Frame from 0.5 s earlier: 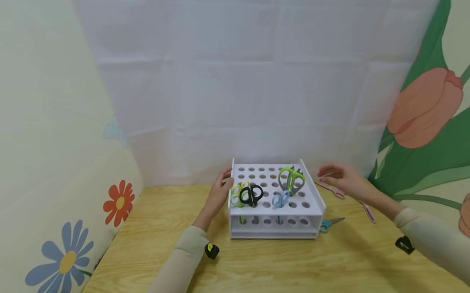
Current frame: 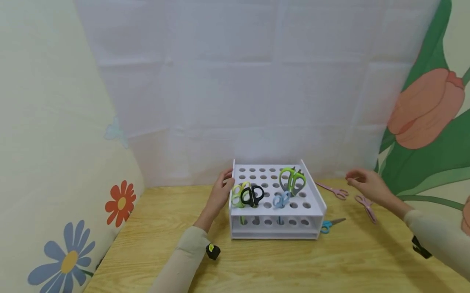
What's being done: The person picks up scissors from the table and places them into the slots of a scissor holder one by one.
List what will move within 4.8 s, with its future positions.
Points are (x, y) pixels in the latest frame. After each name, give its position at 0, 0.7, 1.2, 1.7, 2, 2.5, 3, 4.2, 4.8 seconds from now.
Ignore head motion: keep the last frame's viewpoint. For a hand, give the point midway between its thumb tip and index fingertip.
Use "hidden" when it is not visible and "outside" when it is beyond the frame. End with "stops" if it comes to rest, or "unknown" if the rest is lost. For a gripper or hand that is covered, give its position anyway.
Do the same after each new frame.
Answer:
small pink scissors: (367, 208) (367, 208) (369, 211) (369, 212) (370, 214) (365, 214) (362, 215) (350, 200) (340, 176)
right hand: (339, 179) (351, 192) (353, 194) (350, 202) (348, 197) (345, 197) (344, 200) (334, 183) (331, 160)

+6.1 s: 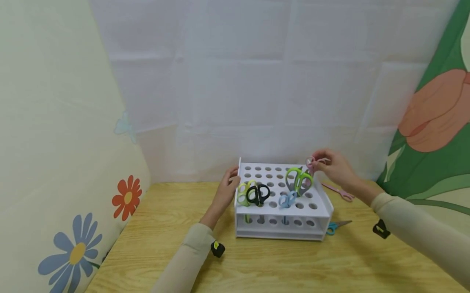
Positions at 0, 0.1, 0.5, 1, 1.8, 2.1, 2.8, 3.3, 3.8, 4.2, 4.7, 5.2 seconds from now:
small pink scissors: (309, 171) (309, 172) (307, 174) (306, 181) stops
right hand: (304, 160) (303, 162) (299, 171) (299, 178) (303, 176) (312, 174) (333, 185) (338, 192) (339, 196) stops

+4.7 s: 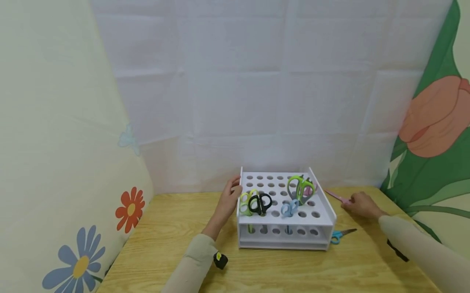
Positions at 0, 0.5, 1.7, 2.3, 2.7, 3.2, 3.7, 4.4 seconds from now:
small pink scissors: (342, 199) (342, 201) (337, 192) (341, 184) (340, 171) (331, 165) (302, 173) (280, 187)
right hand: (340, 207) (341, 205) (332, 190) (335, 180) (335, 169) (329, 162) (302, 167) (271, 180)

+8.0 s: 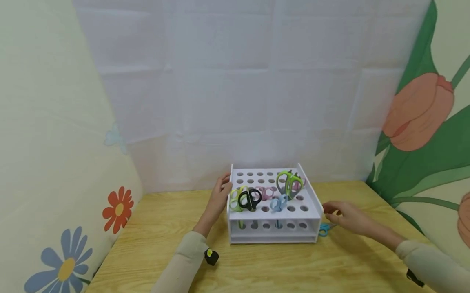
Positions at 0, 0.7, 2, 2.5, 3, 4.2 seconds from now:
turquoise-handled scissors: (328, 227) (325, 227) (331, 221) (331, 221) (332, 219) (328, 177)
right hand: (315, 213) (313, 226) (321, 220) (319, 223) (321, 219) (322, 170)

